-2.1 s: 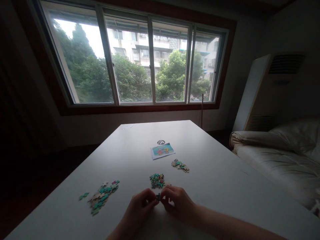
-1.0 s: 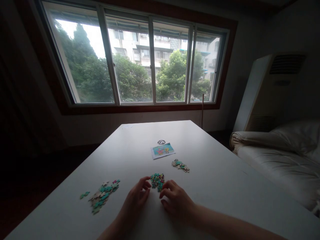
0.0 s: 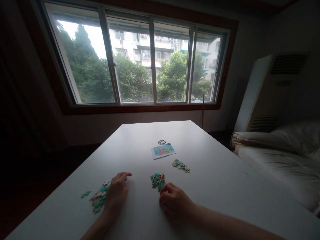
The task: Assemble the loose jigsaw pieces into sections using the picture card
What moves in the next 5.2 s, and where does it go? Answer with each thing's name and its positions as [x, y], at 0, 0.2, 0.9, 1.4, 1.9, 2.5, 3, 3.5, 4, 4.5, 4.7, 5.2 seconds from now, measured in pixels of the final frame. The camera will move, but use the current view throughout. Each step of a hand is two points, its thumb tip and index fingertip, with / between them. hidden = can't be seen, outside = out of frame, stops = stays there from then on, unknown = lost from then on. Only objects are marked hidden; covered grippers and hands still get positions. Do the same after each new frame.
pink jigsaw piece: hidden hidden hidden hidden hidden [148, 187] [156, 195] [159, 196] stops
left hand: [123, 183]/[131, 176] [125, 181]/[131, 175] [126, 181]/[133, 179] [127, 181]/[135, 179] [137, 181]/[142, 177] [148, 187]/[148, 187] [160, 200]/[157, 195] [159, 199]/[157, 195] [160, 198]/[157, 196] [160, 198]/[156, 196] [160, 198]/[156, 197] [160, 198]/[156, 202]
right hand: [164, 206]/[161, 207] [164, 206]/[161, 208] [164, 206]/[161, 207] [164, 206]/[161, 208] [161, 209]/[159, 205] [162, 207]/[158, 199] [160, 206]/[162, 207] [162, 198]/[163, 204] [164, 197]/[164, 204] [164, 198]/[163, 204] [164, 198]/[163, 203] [165, 198]/[163, 198]

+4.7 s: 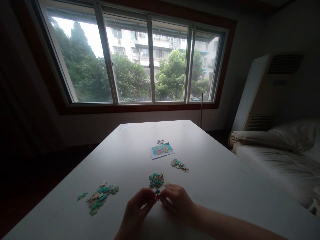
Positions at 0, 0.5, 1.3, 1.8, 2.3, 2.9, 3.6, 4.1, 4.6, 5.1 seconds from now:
pink jigsaw piece: [158, 197] [158, 198] [158, 198] [159, 195] hidden hidden hidden [162, 193] hidden hidden
left hand: [158, 199]/[154, 198] [158, 199]/[154, 203] [158, 199]/[153, 206] [155, 199]/[154, 203] [152, 200]/[153, 203] [136, 188]/[143, 185] [140, 188]/[145, 189] [139, 188]/[145, 189] [130, 190]/[140, 187] [121, 183]/[112, 171]
right hand: [162, 199]/[161, 204] [163, 198]/[161, 199] [164, 199]/[161, 199] [164, 197]/[161, 195] [164, 201]/[162, 201] [165, 198]/[160, 196] [165, 194]/[163, 197] [166, 194]/[163, 194] [165, 199]/[159, 200] [162, 201]/[158, 202]

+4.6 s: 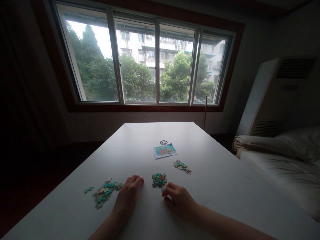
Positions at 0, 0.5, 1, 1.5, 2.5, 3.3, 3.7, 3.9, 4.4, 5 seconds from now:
large loose pile of jigsaw pieces: [106, 192] hidden hidden hidden [119, 178] [111, 185] stops
left hand: [134, 187]/[144, 185] [126, 180]/[118, 167] [120, 178]/[120, 172] [122, 177]/[127, 175] [114, 176]/[123, 167] [149, 195]/[157, 189] [160, 213]/[168, 206] [162, 212]/[166, 209] [159, 201]/[163, 201] [162, 204]/[163, 202]
right hand: [169, 198]/[163, 198] [166, 200]/[161, 200] [165, 200]/[162, 201] [165, 201]/[161, 201] [165, 199]/[162, 199] [166, 196]/[162, 187] [163, 199]/[159, 197] [163, 200]/[160, 198] [162, 200]/[163, 193] [161, 200]/[163, 195]

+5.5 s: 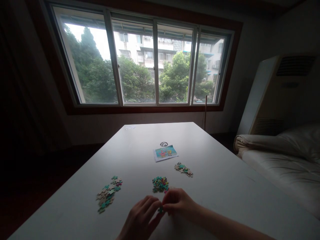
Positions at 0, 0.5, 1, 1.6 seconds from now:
left hand: [161, 210]/[163, 210] [160, 208]/[167, 202] [161, 209]/[163, 205] [160, 211]/[165, 205]
right hand: [162, 210]/[164, 207] [163, 207]/[163, 210] [164, 205]/[165, 209] [164, 202]/[165, 204]

